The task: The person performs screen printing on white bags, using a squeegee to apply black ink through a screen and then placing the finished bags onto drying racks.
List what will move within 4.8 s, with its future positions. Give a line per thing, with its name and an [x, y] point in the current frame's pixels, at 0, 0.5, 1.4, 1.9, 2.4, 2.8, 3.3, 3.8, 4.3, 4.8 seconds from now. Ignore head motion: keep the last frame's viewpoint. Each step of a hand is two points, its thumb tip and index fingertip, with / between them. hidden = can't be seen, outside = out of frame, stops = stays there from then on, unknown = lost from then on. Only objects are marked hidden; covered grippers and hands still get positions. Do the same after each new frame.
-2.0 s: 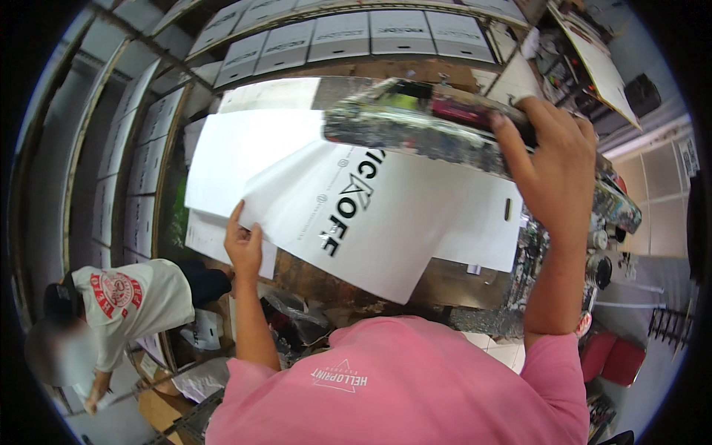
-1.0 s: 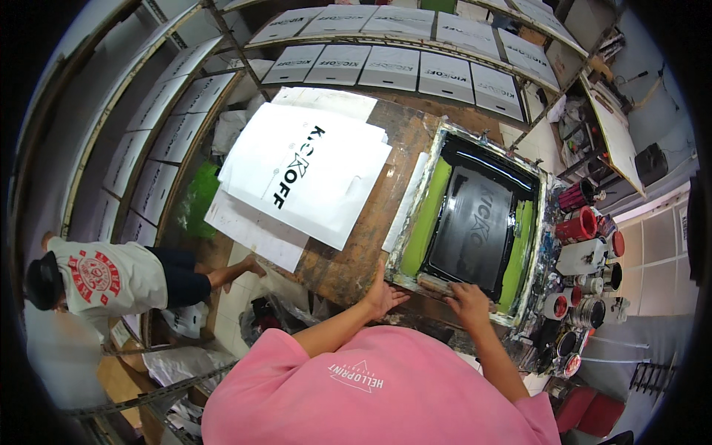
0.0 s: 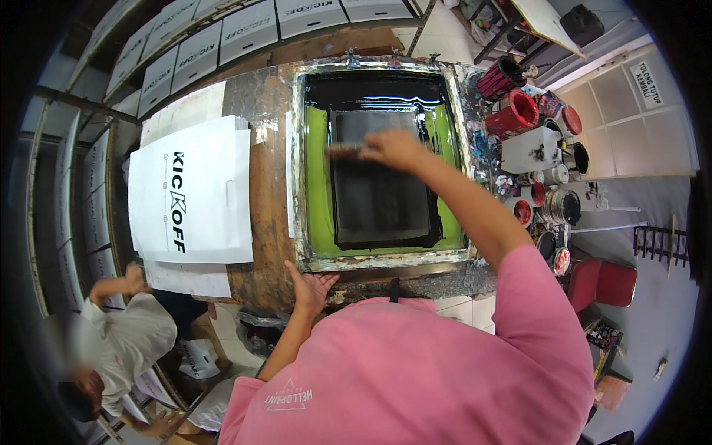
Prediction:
ink-stained screen printing frame: [382, 164] [379, 167] [383, 114] [373, 126] [374, 125] [369, 114] [377, 119] [365, 117] [390, 108] [404, 122]
wooden squeegee: [378, 151] [388, 203] [357, 82] [369, 97] [367, 100] [365, 84] [367, 100] [364, 104] [364, 76] [363, 87]
white plastic bag: [426, 201] [426, 201] [375, 191] [360, 196] [362, 195] [350, 203] [249, 230] [185, 224] [125, 353] [125, 353]
white plastic bag: hidden hidden hidden hidden hidden hidden [363, 221] [363, 221] [376, 193] [383, 195]
left hand: [285, 261]/[324, 258] [279, 279]/[301, 235] [329, 215]/[311, 194] [343, 236]/[315, 215] [350, 233]/[310, 213] [349, 196]/[328, 177] [197, 247]/[178, 227] [129, 254]/[118, 251] [401, 254]/[396, 212] [400, 253]/[398, 211]
right hand: [361, 156]/[371, 148] [379, 214]/[398, 196] [375, 81]/[405, 65] [382, 102]/[412, 82] [383, 109]/[411, 85] [379, 89]/[418, 79] [386, 101]/[411, 78] [383, 104]/[411, 88] [378, 68]/[421, 85] [384, 83]/[423, 92]

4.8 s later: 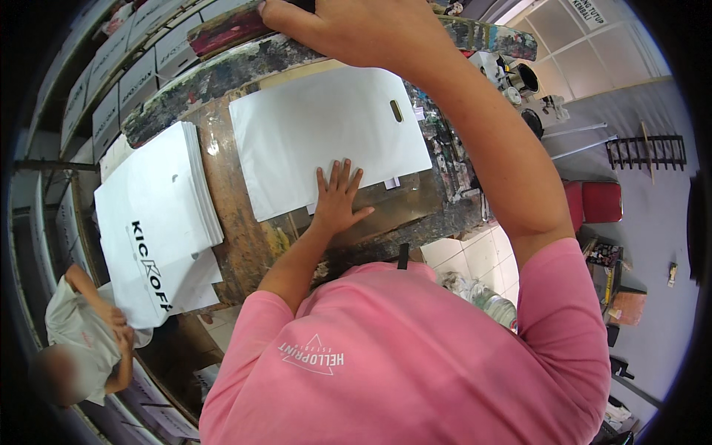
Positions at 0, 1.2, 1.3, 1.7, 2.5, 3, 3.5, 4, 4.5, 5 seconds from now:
ink-stained screen printing frame: [317, 44] [330, 128] [330, 128] [330, 128] [330, 128] [331, 103] [316, 80] [305, 69] [332, 84] [330, 126]
wooden squeegee: [267, 18] [324, 107] [314, 80] [311, 97] [352, 197] [333, 137] [273, 48] [270, 20] [316, 91] [353, 208]
white plastic bag: [329, 139] hidden hidden hidden hidden [322, 205] [322, 150] [241, 207] [133, 238] [133, 238]
left hand: [372, 209]/[358, 169] [250, 247]/[283, 241] [254, 247]/[286, 247] [258, 251]/[286, 259] [255, 237]/[287, 224] [293, 223]/[262, 190] [311, 177]/[288, 158] [181, 270]/[160, 254] [225, 250]/[235, 178] [256, 240]/[298, 238]
right hand: [279, 2]/[325, 13] [321, 117]/[310, 103] [309, 88]/[301, 77] [303, 114]/[301, 95] [342, 210]/[343, 193] [316, 148]/[338, 126] [269, 45]/[310, 25] [268, 20]/[313, 2] [297, 102]/[313, 41] [343, 226]/[338, 205]

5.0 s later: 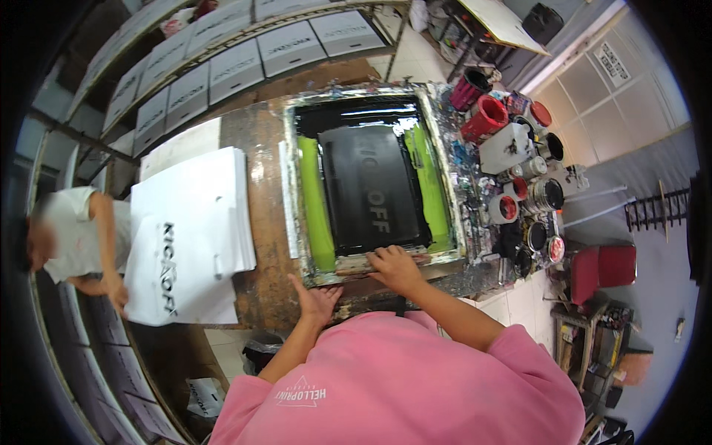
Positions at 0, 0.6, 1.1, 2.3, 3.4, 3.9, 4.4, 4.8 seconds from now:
ink-stained screen printing frame: [369, 184] [369, 184] [369, 184] [370, 100] [370, 183] [370, 183] [370, 183] [378, 181]
wooden squeegee: [382, 260] [359, 138] [392, 255] [359, 59] [379, 168] [360, 149] [381, 253] [391, 252]
white plastic bag: hidden hidden hidden [349, 197] [207, 233] stops
left hand: [287, 274]/[325, 278] [289, 283]/[325, 284] [286, 285]/[320, 274] [277, 239]/[258, 218] [280, 278]/[314, 275] [290, 280]/[310, 285] [291, 273]/[316, 271] [280, 278]/[307, 265]
right hand: [370, 275]/[369, 255] [345, 150]/[349, 137] [376, 266]/[382, 251] [350, 59]/[387, 54] [378, 175]/[367, 160] [349, 161]/[347, 144] [371, 268]/[369, 248] [376, 267]/[383, 248]

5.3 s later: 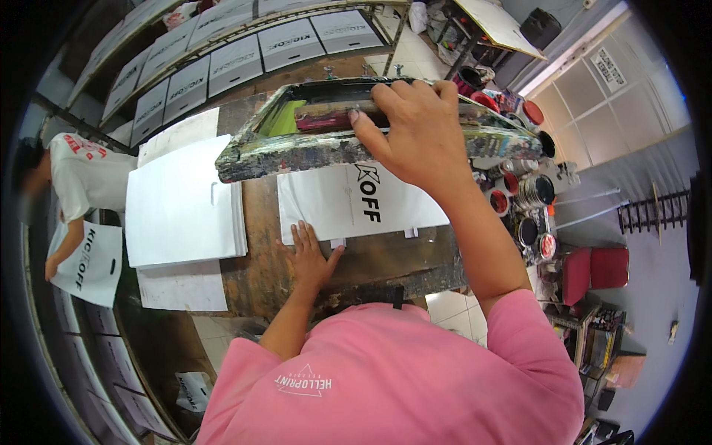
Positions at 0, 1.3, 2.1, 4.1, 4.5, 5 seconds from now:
ink-stained screen printing frame: [373, 125] [355, 138] [359, 174] [360, 92] [355, 104] [357, 154]
wooden squeegee: [362, 115] [369, 154] [359, 186] [350, 59] [355, 80] [371, 183]
white plastic bag: [362, 200] [192, 206] [192, 206] hidden hidden hidden
white plastic bag: hidden [352, 218] hidden [331, 204] [233, 229] [198, 227]
left hand: [340, 248]/[307, 225] [277, 245]/[279, 205] [282, 270]/[313, 278] [256, 231]/[244, 211] [157, 254]/[145, 236] [274, 251]/[301, 221]
right hand: [358, 121]/[383, 108] [364, 163]/[387, 96] [350, 201]/[348, 179] [358, 58]/[381, 49] [365, 84]/[388, 77] [380, 198]/[380, 163]

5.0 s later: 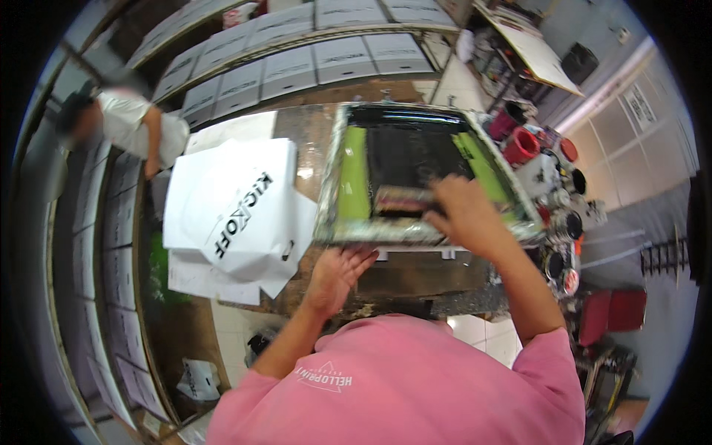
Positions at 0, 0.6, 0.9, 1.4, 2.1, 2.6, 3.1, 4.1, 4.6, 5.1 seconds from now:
ink-stained screen printing frame: [417, 172] [411, 195] [411, 195] [411, 195] [430, 166] [428, 139] [431, 140] [436, 137] [425, 138] [419, 191]
wooden squeegee: [428, 201] [408, 138] [407, 176] [414, 253] [443, 181] [432, 103] [434, 102] [443, 119] [430, 127] [426, 241]
white plastic bag: hidden hidden hidden hidden [409, 237] [415, 201] [414, 208] [390, 207] [245, 229] [253, 232]
left hand: [329, 250]/[356, 227] [334, 267]/[356, 277] [334, 271]/[358, 279] [335, 262]/[360, 268] [378, 259]/[363, 227] [391, 225]/[363, 204] [390, 258]/[354, 231] [321, 225]/[316, 203] [179, 244]/[169, 229] [314, 251]/[358, 252]
right hand: [434, 216]/[438, 184] [402, 143]/[398, 133] [398, 186]/[400, 171] [402, 263]/[409, 249] [428, 186]/[447, 173] [435, 106]/[455, 99] [437, 101]/[454, 94] [440, 120]/[458, 113] [436, 130]/[451, 117] [421, 249]/[423, 228]

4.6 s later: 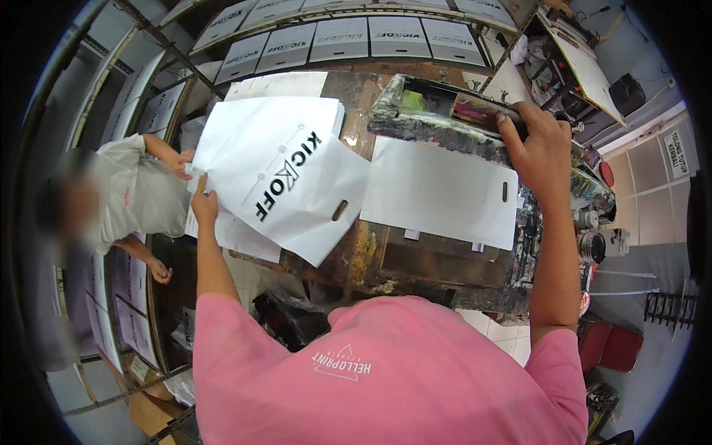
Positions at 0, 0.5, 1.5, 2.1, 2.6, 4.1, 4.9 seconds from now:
ink-stained screen printing frame: [484, 128] [466, 178] [452, 180] [470, 177] [494, 146] [483, 146] [451, 183]
wooden squeegee: [495, 117] [464, 228] [459, 140] [469, 236] [502, 140] [495, 156] [458, 137]
white plastic bag: [284, 184] [301, 183] [301, 183] [301, 183] [301, 183] hidden hidden
white plastic bag: [439, 192] hidden hidden hidden [446, 206] [294, 150] [294, 150]
left hand: [212, 187]/[205, 171] [356, 213]/[396, 225] [360, 234]/[382, 252] [355, 227]/[391, 231] [413, 243]/[395, 210] [376, 207]/[383, 175] [359, 239]/[371, 258]
right hand: [502, 120]/[516, 112] [458, 234]/[465, 214] [446, 146]/[452, 139] [455, 242]/[466, 227] [495, 139]/[515, 133] [488, 166]/[506, 136] [447, 143]/[449, 132]

